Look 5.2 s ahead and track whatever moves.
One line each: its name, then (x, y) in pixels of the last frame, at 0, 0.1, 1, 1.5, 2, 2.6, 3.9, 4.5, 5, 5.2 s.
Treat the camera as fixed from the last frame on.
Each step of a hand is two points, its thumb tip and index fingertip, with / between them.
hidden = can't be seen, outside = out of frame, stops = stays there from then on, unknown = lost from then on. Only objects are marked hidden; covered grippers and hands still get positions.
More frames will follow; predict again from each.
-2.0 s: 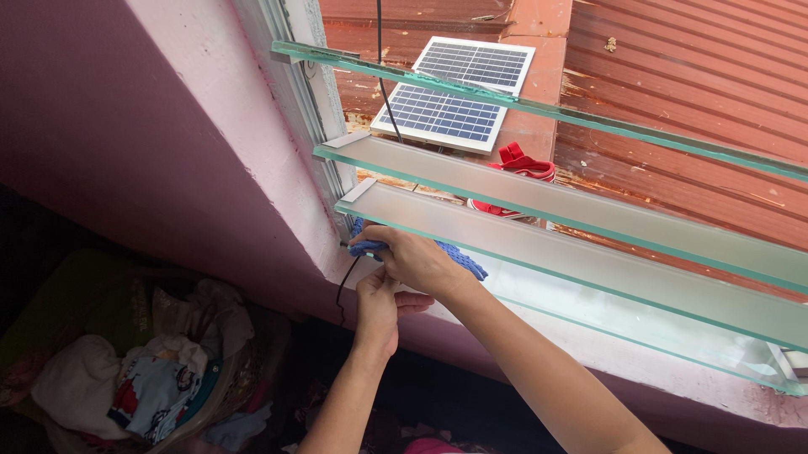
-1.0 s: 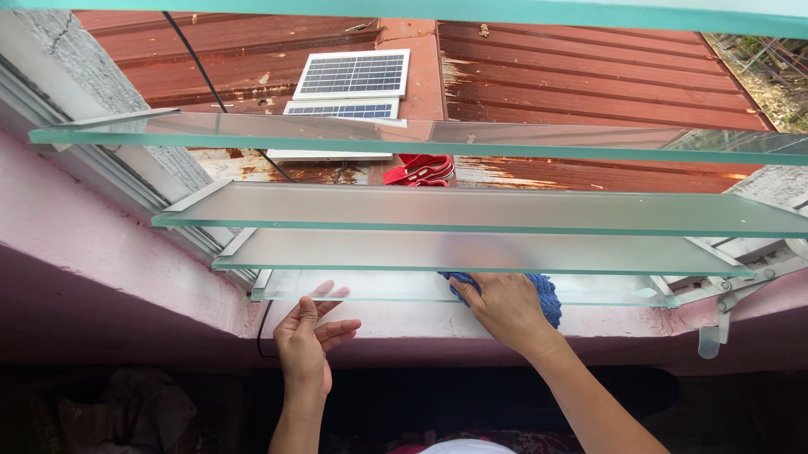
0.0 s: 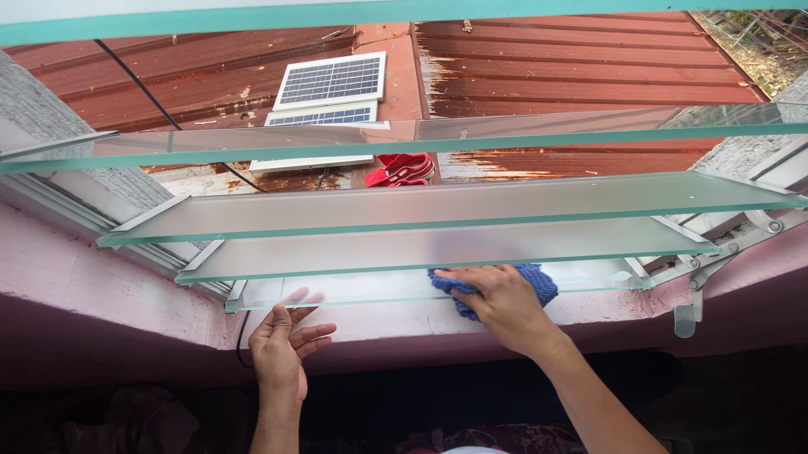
blue cleaning cloth: (528, 284) (545, 286) (576, 289) (640, 291) (728, 280) (621, 251) (603, 266) (566, 293) (516, 300) (554, 269)
left hand: (276, 303)/(305, 293) (278, 302)/(309, 292) (351, 311)/(358, 322) (445, 283)/(428, 282) (438, 284)/(425, 283) (440, 283)/(429, 282) (471, 276)/(480, 262) (473, 276)/(483, 260) (466, 272)/(485, 254) (458, 274)/(482, 254)
right hand: (448, 290)/(436, 275) (464, 279)/(464, 276) (499, 291)/(487, 275) (565, 263)/(565, 255) (744, 280)/(756, 260) (625, 267)/(616, 245) (640, 228)/(624, 210) (626, 251)/(602, 229) (557, 267)/(525, 251) (587, 232)/(567, 216)

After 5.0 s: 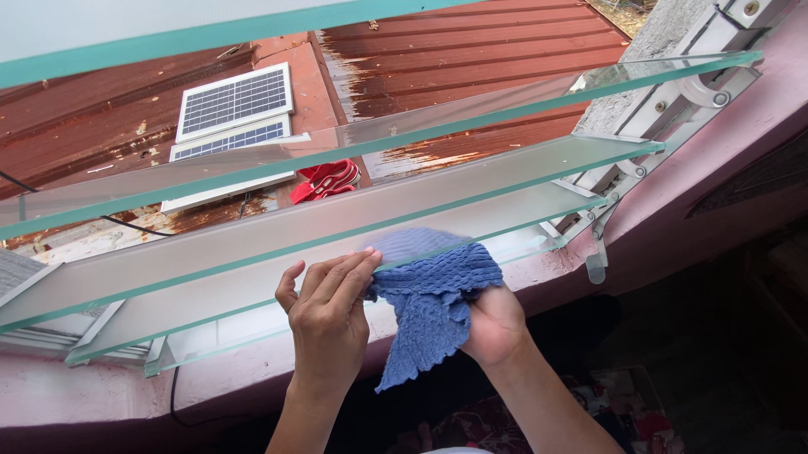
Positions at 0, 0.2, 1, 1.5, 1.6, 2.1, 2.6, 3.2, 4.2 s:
blue cleaning cloth: (429, 290) (462, 251) (369, 284) (322, 293) (333, 308) (327, 312) (202, 332) (200, 327) (398, 267)
left hand: (366, 277)/(379, 257) (359, 281)/(377, 257) (259, 313)/(259, 293) (256, 315)/(255, 292) (255, 315)/(256, 289) (243, 324)/(235, 293) (239, 327)/(229, 298) (239, 331)/(233, 303) (238, 327)/(227, 298)
right hand: (460, 250)/(427, 241) (482, 209)/(462, 199) (398, 245)/(371, 238) (341, 247)/(315, 244) (355, 264)/(324, 261) (338, 272)/(309, 272) (271, 284)/(245, 289) (279, 276)/(249, 285) (422, 226)/(397, 216)

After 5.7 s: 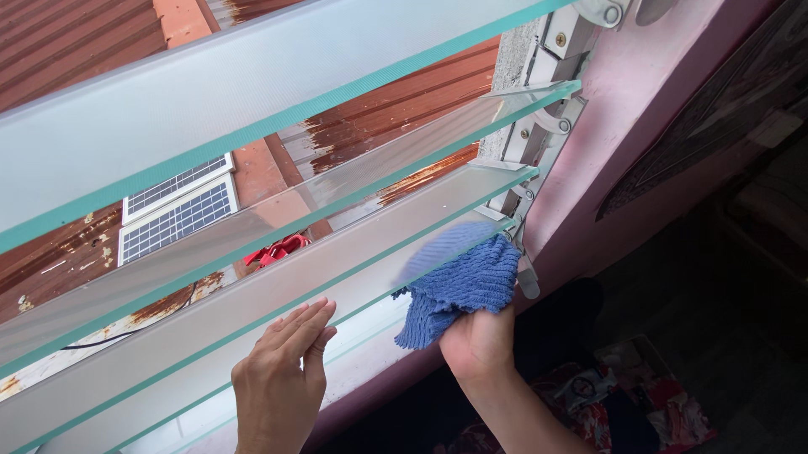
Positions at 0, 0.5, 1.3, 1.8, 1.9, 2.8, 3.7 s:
blue cleaning cloth: (457, 280) (445, 271) (452, 285) (379, 335) (424, 298) (383, 336) (475, 326)
left hand: (329, 326)/(332, 303) (330, 326)/(333, 306) (329, 325)/(329, 310) (331, 325)/(330, 308) (331, 326)/(331, 310) (339, 330)/(334, 313) (365, 345)/(358, 327)
right hand: (492, 261)/(467, 238) (470, 240)/(448, 230) (455, 286)/(441, 279) (391, 337)/(359, 329) (430, 290)/(411, 280) (397, 342)/(367, 340) (484, 301)/(464, 295)

